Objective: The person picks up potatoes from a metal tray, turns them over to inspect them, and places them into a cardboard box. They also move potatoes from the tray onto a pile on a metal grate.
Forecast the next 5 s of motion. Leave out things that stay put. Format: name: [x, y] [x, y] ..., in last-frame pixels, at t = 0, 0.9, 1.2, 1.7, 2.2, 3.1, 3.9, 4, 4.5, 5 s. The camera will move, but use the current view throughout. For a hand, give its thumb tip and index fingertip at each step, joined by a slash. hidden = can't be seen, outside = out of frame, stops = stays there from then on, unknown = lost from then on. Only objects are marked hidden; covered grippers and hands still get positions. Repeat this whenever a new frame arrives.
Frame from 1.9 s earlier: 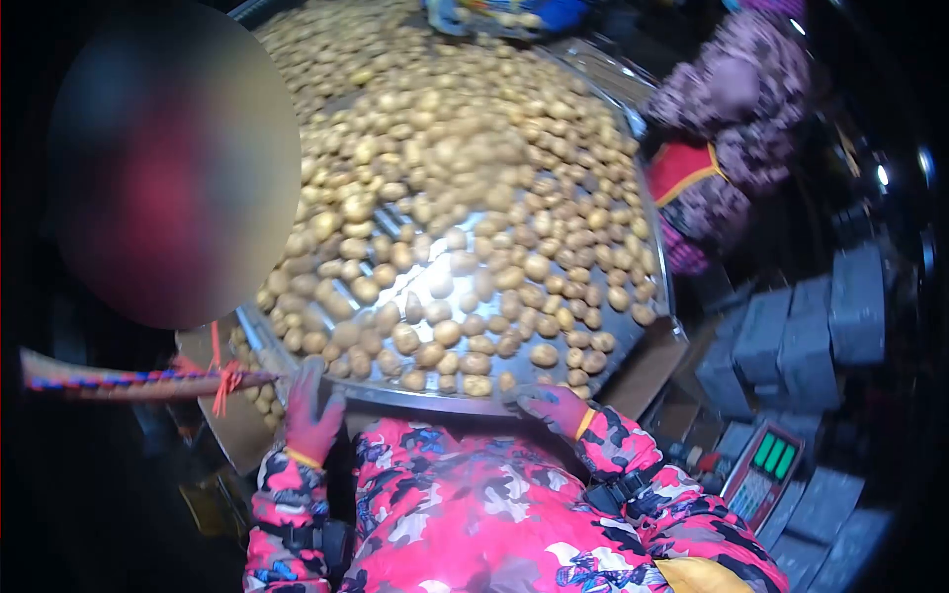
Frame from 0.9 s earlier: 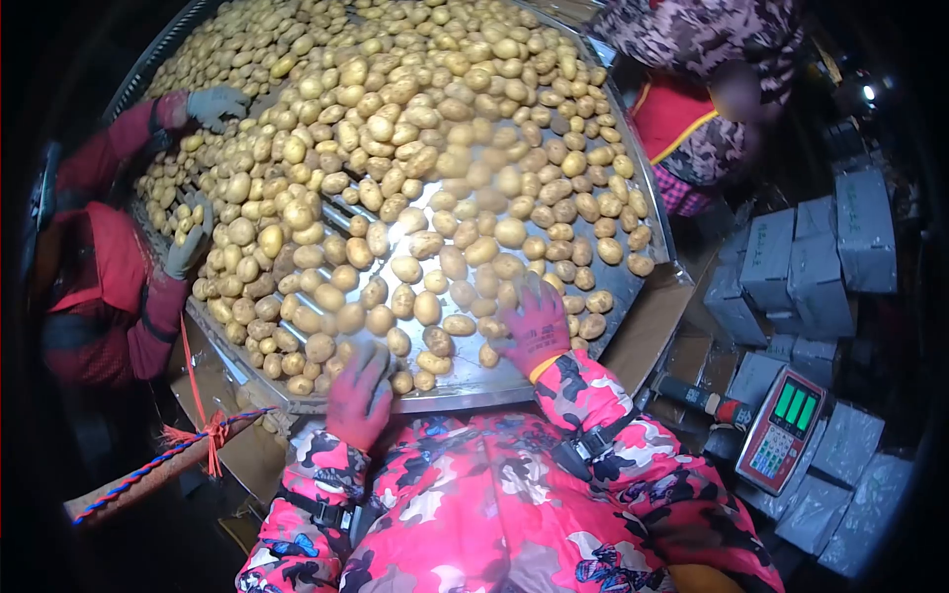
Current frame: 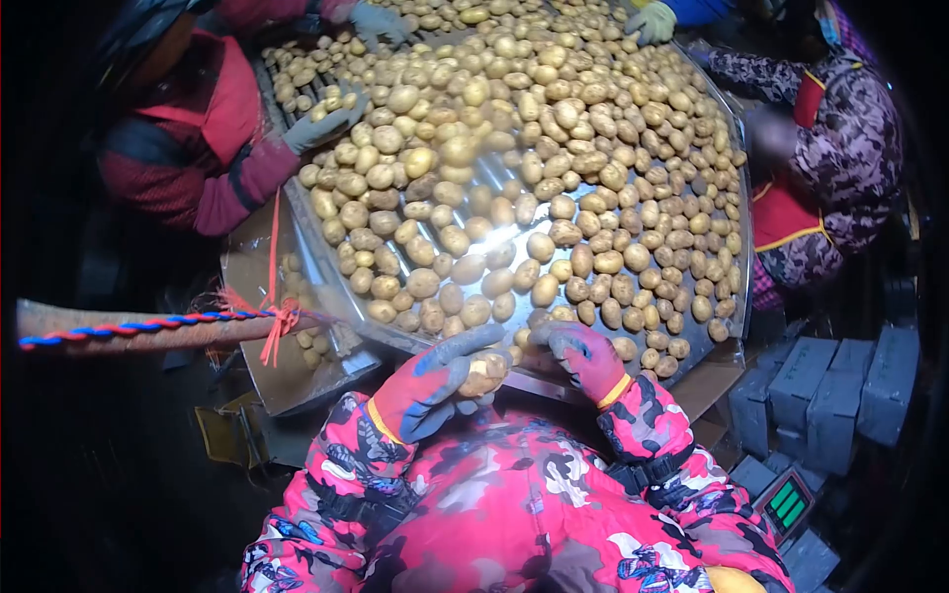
large oval potato: hidden hidden hidden hidden hidden [476, 342] [298, 462] [238, 455] hidden hidden
left hand: [456, 352]/[495, 336] [298, 371]/[310, 360] [471, 348]/[466, 299] [550, 348]/[558, 305] [485, 336]/[494, 304] [444, 312]/[504, 311] [311, 453]/[300, 442] [239, 455]/[237, 447] [420, 343]/[392, 293] [482, 317]/[470, 266]
right hand: [556, 348]/[542, 334] [541, 392]/[536, 368] [591, 422]/[584, 401] [634, 443]/[634, 426] [649, 286]/[661, 258] [578, 325]/[582, 279] [547, 380]/[540, 351] [549, 381]/[542, 352] [609, 416]/[612, 387] [645, 412]/[660, 392]

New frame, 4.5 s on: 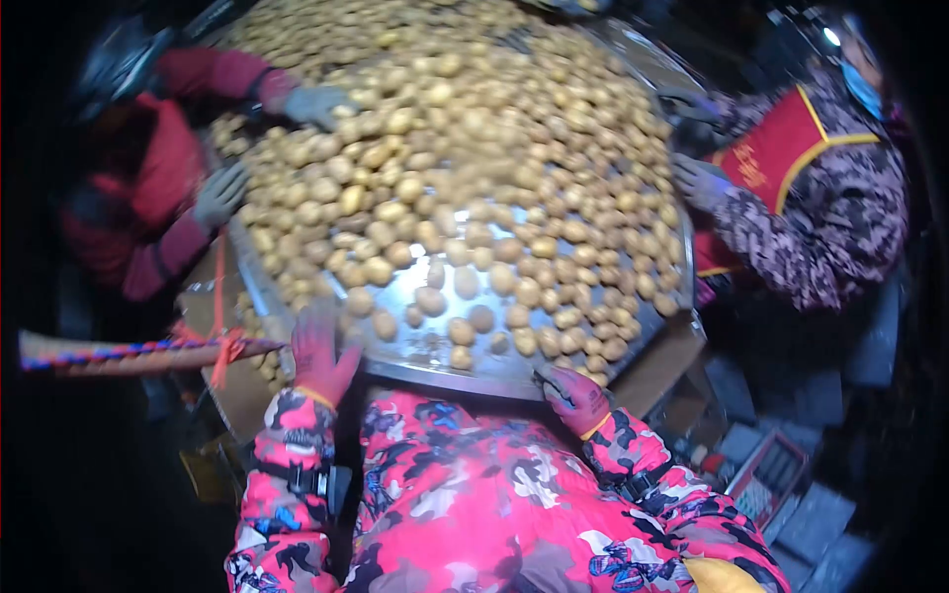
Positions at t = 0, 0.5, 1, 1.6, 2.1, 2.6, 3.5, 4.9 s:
left hand: [358, 350]/[327, 308] [409, 319]/[390, 273] [446, 350]/[426, 303] [362, 294]/[356, 267] [309, 389]/[302, 370] [316, 406]/[304, 386] [311, 311]/[300, 279] [378, 315]/[384, 293]
right hand: [549, 397]/[547, 369] [591, 388]/[604, 368] [454, 327]/[440, 291] [478, 270]/[469, 244] [443, 347]/[456, 340] [350, 328]/[351, 318] [320, 348]/[314, 326] [547, 423]/[545, 408]

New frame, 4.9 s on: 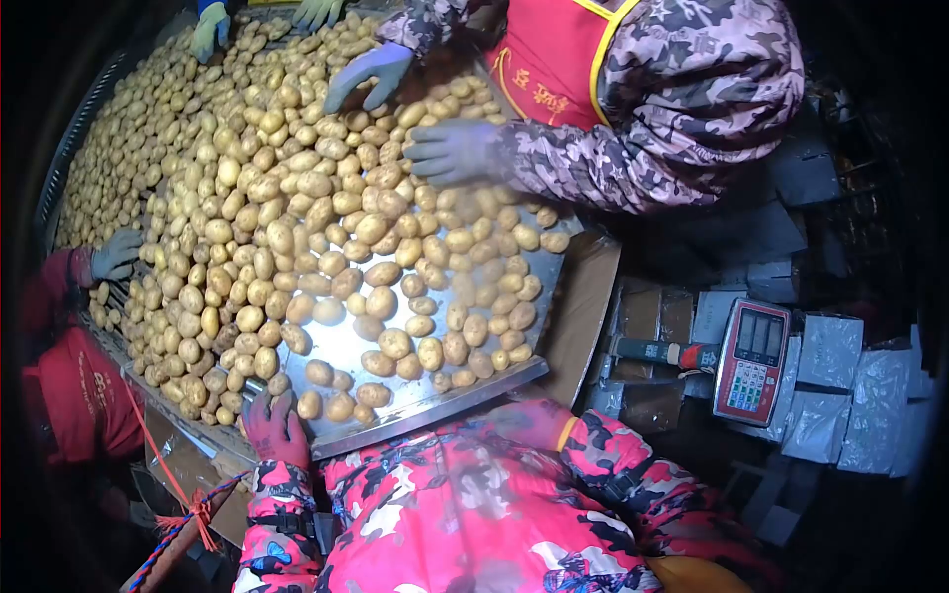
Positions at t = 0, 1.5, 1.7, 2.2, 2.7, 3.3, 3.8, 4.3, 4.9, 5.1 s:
handful of small potatoes: hidden hidden hidden [370, 418] [415, 416] [369, 426] [384, 431] [390, 414] [389, 404] [382, 405]
left hand: [292, 418]/[285, 396] [318, 418]/[309, 395] [353, 375]/[384, 370] [365, 396]/[386, 386] [400, 362]/[445, 382] [353, 397]/[386, 396] [376, 400]/[408, 409] [367, 373]/[397, 389] [374, 372]/[400, 373] [369, 367]/[402, 371]
right hand: [500, 431]/[492, 417] [415, 389]/[408, 355] [385, 400]/[384, 349] [498, 334]/[482, 324] [502, 314]/[493, 295] [501, 365]/[499, 331] [421, 401]/[417, 374] [524, 364]/[535, 332] [446, 380]/[454, 342] [403, 393]/[400, 347]

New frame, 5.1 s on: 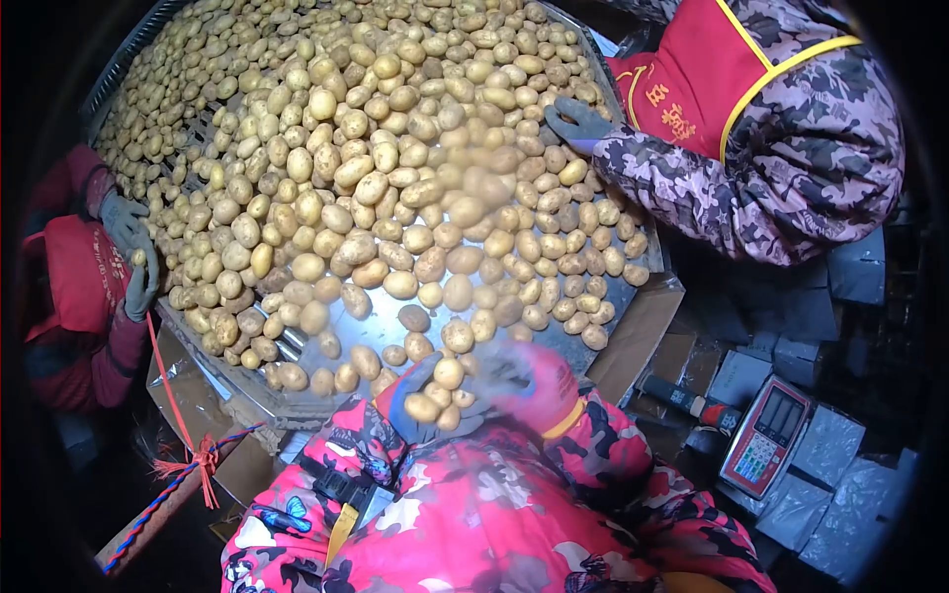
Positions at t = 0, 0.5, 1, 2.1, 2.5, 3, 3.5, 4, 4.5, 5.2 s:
handful of small potatoes: [440, 397] [426, 409] [388, 402] [384, 405] [344, 414] [337, 426] [353, 412] [283, 380] [304, 374] [361, 385]
left hand: [438, 356]/[469, 367] [426, 373]/[464, 378] [384, 374]/[423, 367] [379, 376]/[414, 371] [334, 388]/[369, 384] [323, 377]/[356, 380] [333, 379]/[356, 390] [252, 375]/[280, 349] [284, 360]/[308, 338] [390, 381]/[392, 345]
right hand: [478, 397]/[484, 348] [465, 379]/[455, 334] [498, 252]/[504, 220] [411, 372]/[402, 350] [463, 227]/[488, 198] [389, 379]/[369, 361] [370, 410]/[358, 361] [397, 392]/[375, 387] [412, 396]/[395, 391] [448, 324]/[432, 299]

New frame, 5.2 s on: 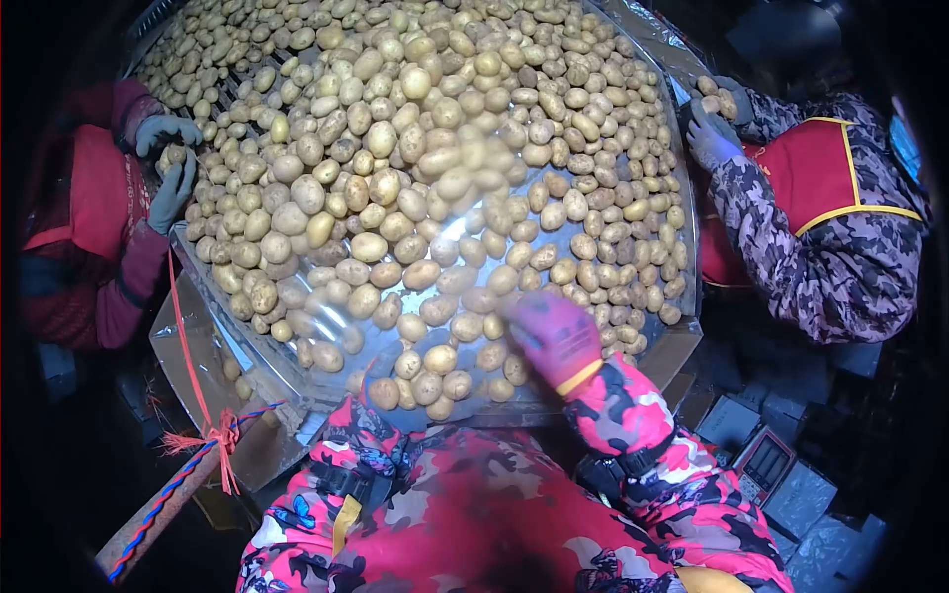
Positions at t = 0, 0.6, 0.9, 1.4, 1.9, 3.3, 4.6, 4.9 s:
handful of small potatoes: [421, 382] [410, 381] [433, 392] [296, 512] hidden hidden hidden hidden
smooth yellow potato: hidden hidden [527, 374] [410, 415] [362, 483] [337, 537] hidden hidden
left hand: [453, 383]/[460, 347] [436, 372]/[453, 349] [417, 365]/[451, 360] [273, 502]/[282, 494] [293, 507]/[302, 497] [364, 545]/[320, 502] [310, 431]/[329, 425] [394, 394]/[399, 374]
right hand: [517, 335]/[506, 309] [429, 403]/[431, 347] [506, 347]/[482, 332] [412, 443]/[391, 389] [368, 514]/[342, 462] [464, 456]/[450, 416] [659, 374]/[675, 353] [612, 382]/[620, 354]

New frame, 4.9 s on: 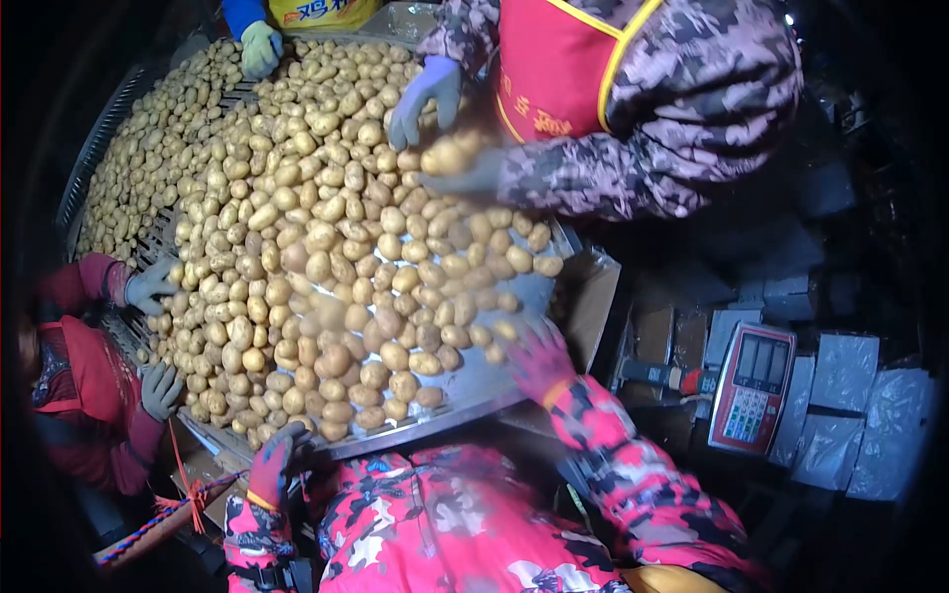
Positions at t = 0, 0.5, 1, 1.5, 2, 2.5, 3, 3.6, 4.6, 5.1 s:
left hand: [290, 442]/[301, 426] [412, 410]/[421, 368] [363, 428]/[366, 386] [395, 389]/[396, 347] [414, 375]/[414, 349] [367, 431]/[370, 396] [366, 438]/[357, 394] [346, 408]/[336, 363] [398, 387]/[381, 334] [289, 421]/[265, 389]
right hand: [516, 365]/[509, 334] [503, 337]/[503, 301] [493, 279]/[502, 243] [486, 367]/[492, 325] [516, 392]/[529, 351] [515, 338]/[527, 300] [458, 356]/[458, 307] [457, 321]/[440, 288] [493, 389]/[502, 343] [414, 202]/[438, 171]

